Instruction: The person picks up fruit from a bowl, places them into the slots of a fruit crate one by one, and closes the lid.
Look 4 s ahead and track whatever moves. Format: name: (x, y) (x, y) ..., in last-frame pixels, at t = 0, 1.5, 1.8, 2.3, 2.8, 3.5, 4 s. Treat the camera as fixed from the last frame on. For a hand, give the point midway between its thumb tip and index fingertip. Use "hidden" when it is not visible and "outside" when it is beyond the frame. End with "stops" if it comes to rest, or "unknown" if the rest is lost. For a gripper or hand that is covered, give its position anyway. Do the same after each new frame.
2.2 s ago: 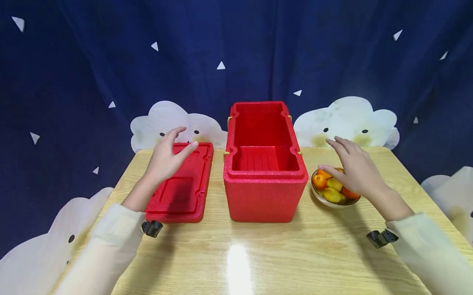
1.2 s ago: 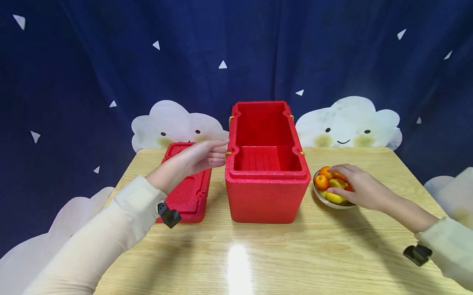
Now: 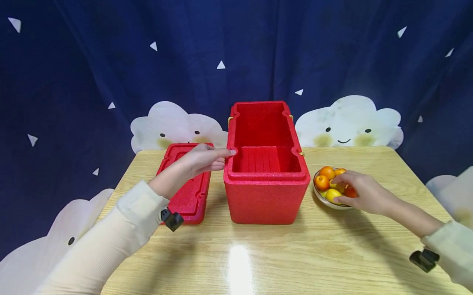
yellow lemon: (333, 196) (332, 195) (332, 194) (331, 187) (326, 172) (317, 145) (301, 128)
right hand: (336, 194) (331, 197) (332, 195) (331, 186) (329, 170) (319, 142) (303, 126)

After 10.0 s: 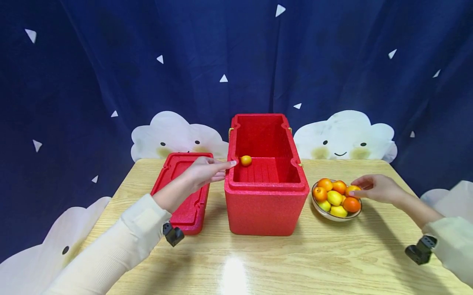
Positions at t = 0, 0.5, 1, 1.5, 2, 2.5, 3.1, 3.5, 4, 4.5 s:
yellow-orange fruit: (353, 192) (355, 190) (354, 185) (347, 178) (338, 170) (328, 166) (322, 159) (318, 154) (316, 148) (311, 142)
right hand: (352, 190) (353, 190) (352, 185) (345, 179) (335, 171) (326, 168) (320, 160) (316, 154) (315, 148) (311, 142)

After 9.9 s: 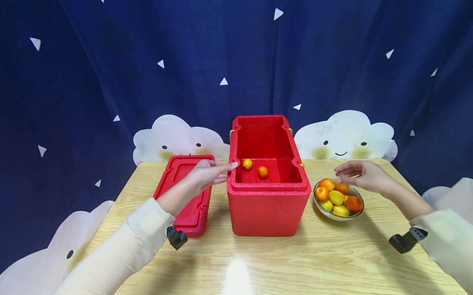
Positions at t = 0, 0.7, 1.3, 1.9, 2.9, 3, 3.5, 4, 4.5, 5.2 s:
deep orange tangerine: (354, 204) (354, 204) (354, 204) (352, 195) (338, 182) (336, 182) (331, 175) (322, 167) (318, 155) (301, 139)
right hand: (337, 177) (352, 198) (351, 203) (351, 194) (337, 182) (337, 180) (331, 175) (323, 167) (317, 155) (300, 139)

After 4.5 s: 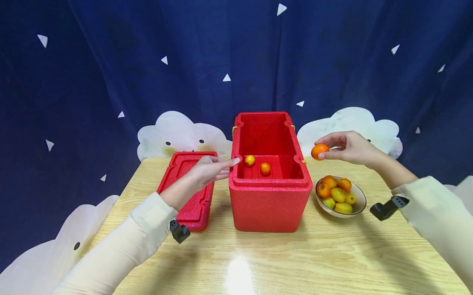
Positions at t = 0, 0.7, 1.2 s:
deep orange tangerine: (320, 152) (303, 136) (291, 127)
right hand: (320, 152) (303, 136) (290, 127)

